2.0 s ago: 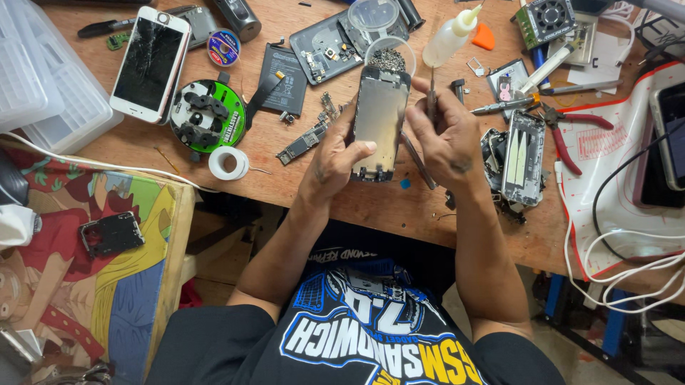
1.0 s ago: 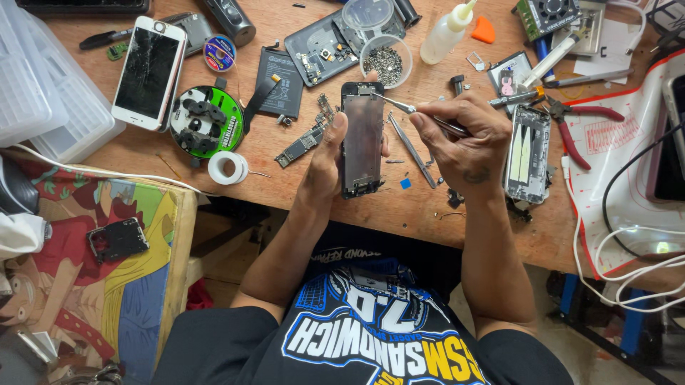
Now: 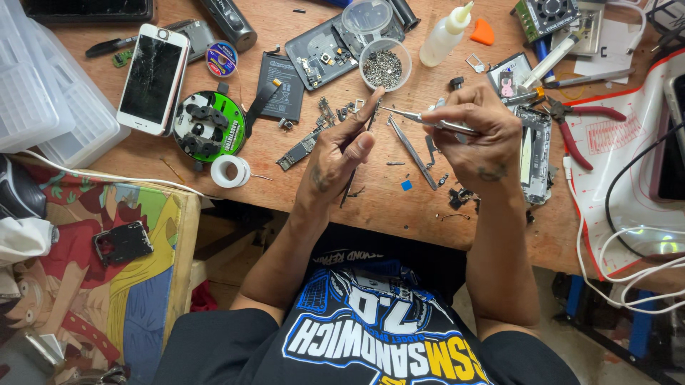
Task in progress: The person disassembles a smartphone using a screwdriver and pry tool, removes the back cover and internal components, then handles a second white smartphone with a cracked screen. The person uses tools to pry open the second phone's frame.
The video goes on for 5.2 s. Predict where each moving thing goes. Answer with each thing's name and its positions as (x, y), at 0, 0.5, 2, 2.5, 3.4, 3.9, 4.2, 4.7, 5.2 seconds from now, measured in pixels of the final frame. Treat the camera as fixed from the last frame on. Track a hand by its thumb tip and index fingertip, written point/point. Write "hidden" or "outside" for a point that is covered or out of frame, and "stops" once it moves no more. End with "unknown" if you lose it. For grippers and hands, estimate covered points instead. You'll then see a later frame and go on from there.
black phone screen assembly: (359, 155) (357, 151) (357, 141) (358, 128) (355, 113) (356, 118) (359, 113) (351, 117) (351, 118)
silver precision screwdriver: (430, 121) (426, 121) (420, 115) (417, 105) (437, 53) (396, 72) (398, 69) (415, 88) (415, 87)
left hand: (371, 137)/(377, 92) (367, 129)/(372, 91) (363, 118)/(364, 84) (364, 96)/(367, 67) (338, 83)/(375, 86) (334, 91)/(374, 72) (333, 89)/(365, 63) (338, 88)/(373, 92) (340, 89)/(373, 91)
right hand: (424, 128)/(429, 114) (421, 117)/(422, 121) (413, 117)/(416, 102) (407, 112)/(413, 96) (434, 70)/(434, 50) (377, 77)/(380, 85) (382, 75)/(389, 81) (402, 86)/(409, 81) (405, 85)/(414, 80)

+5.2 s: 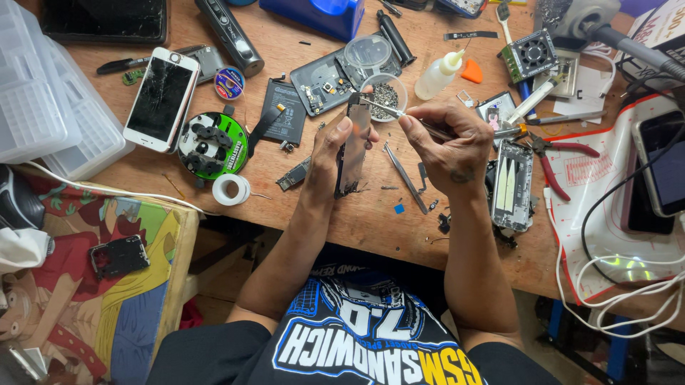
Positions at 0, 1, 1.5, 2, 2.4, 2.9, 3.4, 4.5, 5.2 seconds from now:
black phone screen assembly: (352, 145) (354, 152) (353, 153) (350, 152) (347, 151) (325, 132) (275, 123) (347, 149) (359, 152)
silver precision screwdriver: (413, 121) (421, 123) (422, 123) (415, 121) (422, 119) (412, 112) (369, 151) (404, 107) (414, 118)
thin metal screen backplate: (353, 148) hidden hidden hidden hidden (327, 135) (277, 124) (348, 150) (360, 154)
left hand: (343, 119)/(374, 121) (365, 131)/(373, 98) (363, 129)/(372, 97) (357, 125)/(369, 97) (353, 124)/(366, 93) (301, 116)/(335, 102) (240, 118)/(248, 75) (324, 121)/(363, 98) (341, 127)/(378, 113)
right hand: (404, 119)/(413, 114) (420, 121)/(420, 121) (416, 124)/(421, 118) (415, 124)/(419, 112) (414, 129)/(419, 122) (406, 122)/(410, 112) (357, 157)/(352, 142) (386, 101)/(387, 94) (378, 115)/(377, 109)

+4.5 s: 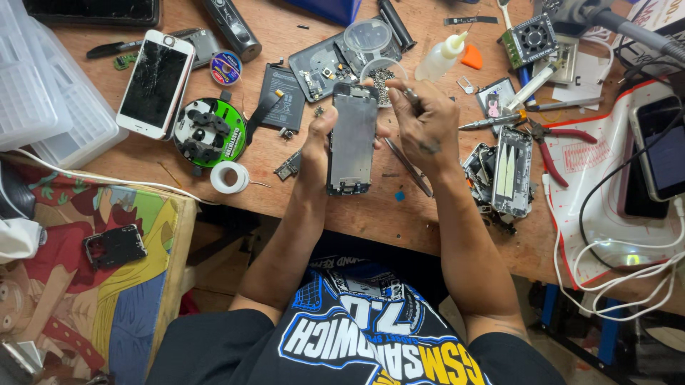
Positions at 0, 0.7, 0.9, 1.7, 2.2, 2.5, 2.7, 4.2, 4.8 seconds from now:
black phone screen assembly: (352, 139) (363, 142) (364, 144) (368, 147) (370, 145) (365, 137) (364, 136) stops
silver precision screwdriver: (410, 97) (421, 108) (432, 98) (489, 157) (413, 102) (413, 101) (420, 109) (421, 115) (424, 117)
thin metal screen backplate: (352, 140) (364, 144) (365, 146) (368, 149) (370, 147) (365, 139) (364, 138) (366, 140) (362, 143)
left hand: (330, 110)/(369, 86) (346, 117)/(383, 102) (346, 115)/(390, 110) (351, 116)/(390, 120) (353, 114)/(390, 110) (347, 108)/(385, 109) (345, 107)/(383, 110) (354, 112)/(384, 127) (362, 114)/(377, 93)
right hand: (392, 91)/(392, 83) (384, 105)/(384, 98) (395, 102)/(391, 105) (471, 169)/(475, 163) (400, 108)/(406, 102) (410, 107)/(412, 84) (414, 112)/(421, 99) (413, 113)/(419, 104) (421, 109)/(424, 118)

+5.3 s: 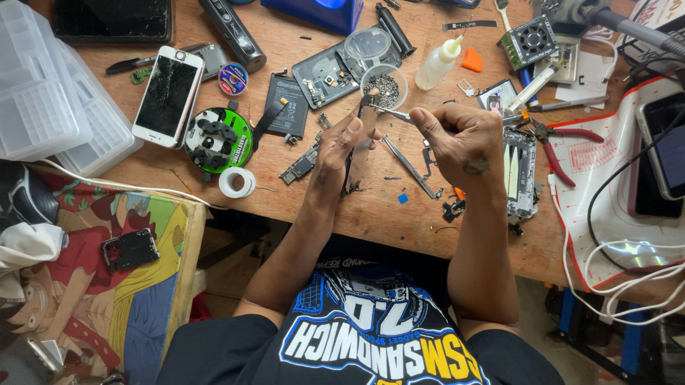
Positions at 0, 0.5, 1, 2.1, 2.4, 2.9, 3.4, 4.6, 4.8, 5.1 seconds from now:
black phone screen assembly: (358, 145) (357, 146) (358, 145) (356, 153) (353, 151) (351, 150) (362, 143) (367, 146) (356, 138) (346, 135)
silver precision screwdriver: (420, 121) (421, 121) (420, 121) (422, 125) (420, 125) (415, 122) (418, 94) (406, 104) (416, 92) (415, 96)
thin metal screen backplate: (360, 150) (359, 150) (360, 149) hidden hidden hidden (363, 145) (370, 148) (357, 140) (347, 136)
left hand: (353, 123)/(378, 116) (355, 124)/(379, 116) (356, 124)/(375, 104) (370, 130)/(372, 97) (362, 126)/(366, 95) (356, 124)/(367, 95) (346, 118)/(378, 121) (362, 122)/(380, 105) (338, 116)/(366, 106) (324, 110)/(356, 109)
right hand: (415, 111)/(421, 122) (416, 112)/(421, 124) (416, 112)/(420, 122) (423, 118)/(421, 112) (413, 121)/(413, 122) (407, 133)/(409, 119) (416, 110)/(419, 88) (395, 108)/(398, 113) (406, 99)/(407, 108) (405, 95)/(410, 103)

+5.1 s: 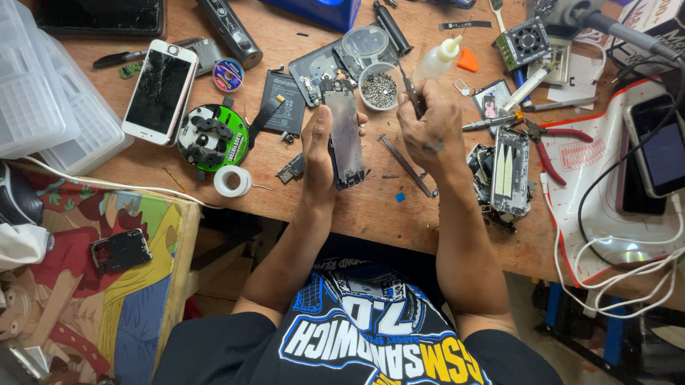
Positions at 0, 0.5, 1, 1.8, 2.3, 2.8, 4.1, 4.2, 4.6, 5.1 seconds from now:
black phone screen assembly: (342, 135) (351, 138) (351, 141) (351, 144) (341, 130) (344, 129) (342, 125) (340, 126) (329, 130) (343, 139)
silver precision screwdriver: (412, 94) (406, 92) (389, 116) (391, 114) (383, 130) (386, 129) (380, 141) (378, 144) (334, 178) (388, 119)
thin metal screen backplate: (344, 136) (352, 139) (351, 142) (351, 145) (343, 131) (352, 129) (352, 120) (352, 120) (338, 125) (350, 145)
left hand: (320, 109)/(353, 107) (321, 114)/(363, 107) (327, 116)/(358, 91) (320, 116)/(360, 103) (308, 108)/(329, 74) (314, 107)/(327, 78) (325, 104)/(324, 70) (320, 107)/(323, 73) (305, 112)/(334, 87) (317, 124)/(353, 103)
right hand: (402, 94)/(407, 102) (387, 100)/(389, 96) (358, 147)/(374, 101) (359, 151)/(380, 108) (359, 171)/(367, 125) (371, 161)/(372, 115) (369, 144)/(376, 124) (365, 147)/(374, 128) (336, 176)/(334, 162) (355, 139)/(375, 102)

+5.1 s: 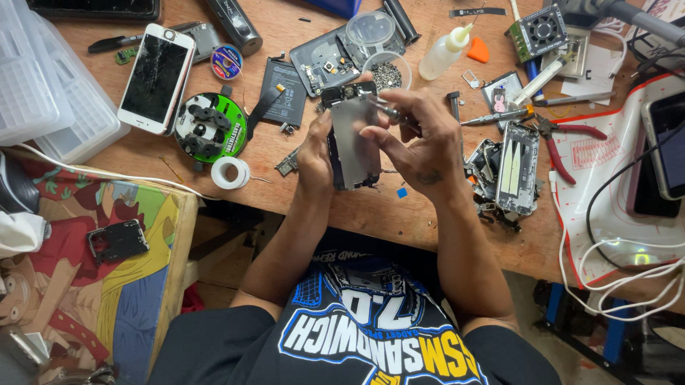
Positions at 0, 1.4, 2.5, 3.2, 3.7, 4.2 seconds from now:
silver precision screwdriver: (396, 115) (413, 109) (429, 91) (416, 103) stops
thin metal screen backplate: (356, 141) (366, 147) (379, 142) stops
left hand: (323, 119)/(360, 97) (340, 126)/(378, 114) (367, 135)/(378, 115) (371, 136)/(378, 100) (371, 141)/(383, 99) (371, 141)/(381, 105)
right hand: (361, 135)/(383, 97) (374, 139)/(397, 110) (392, 118)/(410, 94) (398, 107)/(404, 100) (404, 106)/(408, 103) (407, 109)/(414, 111)

